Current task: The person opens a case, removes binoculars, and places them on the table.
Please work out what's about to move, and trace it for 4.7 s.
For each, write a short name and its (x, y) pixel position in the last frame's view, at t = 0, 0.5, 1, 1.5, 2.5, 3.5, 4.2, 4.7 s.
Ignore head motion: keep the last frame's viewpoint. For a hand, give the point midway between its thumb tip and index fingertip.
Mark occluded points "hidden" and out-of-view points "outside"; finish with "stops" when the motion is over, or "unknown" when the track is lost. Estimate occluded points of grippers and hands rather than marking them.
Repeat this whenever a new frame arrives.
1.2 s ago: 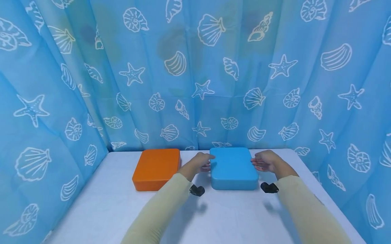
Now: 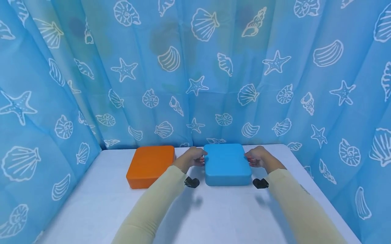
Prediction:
blue square lid: (227, 160) (227, 160) (228, 160) (227, 158) (228, 163) (230, 183) (234, 200) (236, 208)
left hand: (206, 152) (207, 153) (207, 154) (206, 154) (208, 159) (208, 175) (210, 191) (210, 199)
right hand: (248, 152) (247, 154) (247, 156) (245, 155) (249, 156) (253, 174) (257, 188) (258, 196)

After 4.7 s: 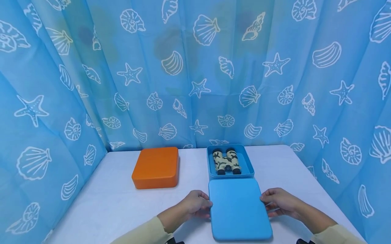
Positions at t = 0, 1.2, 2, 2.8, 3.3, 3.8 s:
blue square lid: (239, 207) (239, 217) stops
left hand: (214, 198) (213, 207) (213, 183) (219, 164) unknown
right hand: (261, 195) (262, 204) (255, 187) (232, 160) (227, 161) (226, 161)

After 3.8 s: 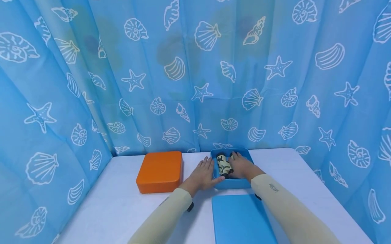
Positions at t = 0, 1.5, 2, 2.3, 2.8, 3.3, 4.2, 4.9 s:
camouflage binoculars: (230, 165) (256, 152) (270, 156) (275, 161) (274, 165) stops
right hand: (230, 164) (257, 150) (270, 154) (275, 160) (275, 163) (276, 163) (266, 161) (234, 155)

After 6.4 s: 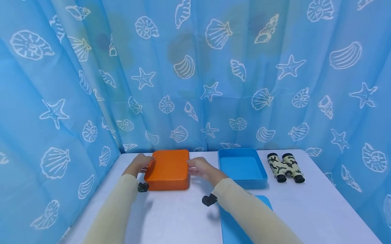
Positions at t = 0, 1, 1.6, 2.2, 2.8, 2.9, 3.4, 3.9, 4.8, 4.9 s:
orange square lid: (168, 165) (168, 165) (168, 165) (168, 165) (168, 164) (168, 165) (165, 178) (162, 195) (162, 214) (161, 216)
left hand: (156, 159) (158, 154) (156, 158) (157, 163) (157, 161) (156, 163) (152, 173) (149, 186) (148, 204) (148, 205)
right hand: (192, 159) (193, 155) (193, 154) (190, 158) (191, 158) (190, 159) (190, 170) (189, 185) (189, 205) (189, 206)

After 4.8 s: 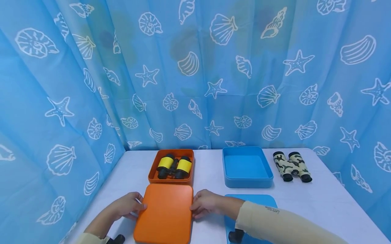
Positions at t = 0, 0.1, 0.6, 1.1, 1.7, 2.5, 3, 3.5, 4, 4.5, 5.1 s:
orange square lid: (166, 212) (165, 214) (166, 218) stops
left hand: (152, 202) (152, 203) (153, 206) (152, 209) (159, 175) (164, 166) stops
right hand: (193, 203) (193, 204) (194, 209) (195, 210) (196, 186) (182, 166) (177, 165) (177, 165) (176, 165) (177, 166) (174, 163)

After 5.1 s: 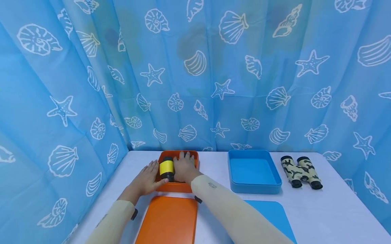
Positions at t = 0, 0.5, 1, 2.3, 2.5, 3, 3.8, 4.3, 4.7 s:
yellow and black binoculars: (175, 168) (177, 162) (192, 160) (236, 166) (242, 167) (260, 173) (291, 190) (308, 205) (318, 214)
right hand: (178, 166) (180, 160) (193, 158) (237, 164) (244, 166) (261, 170) (289, 188) (304, 204) (314, 213)

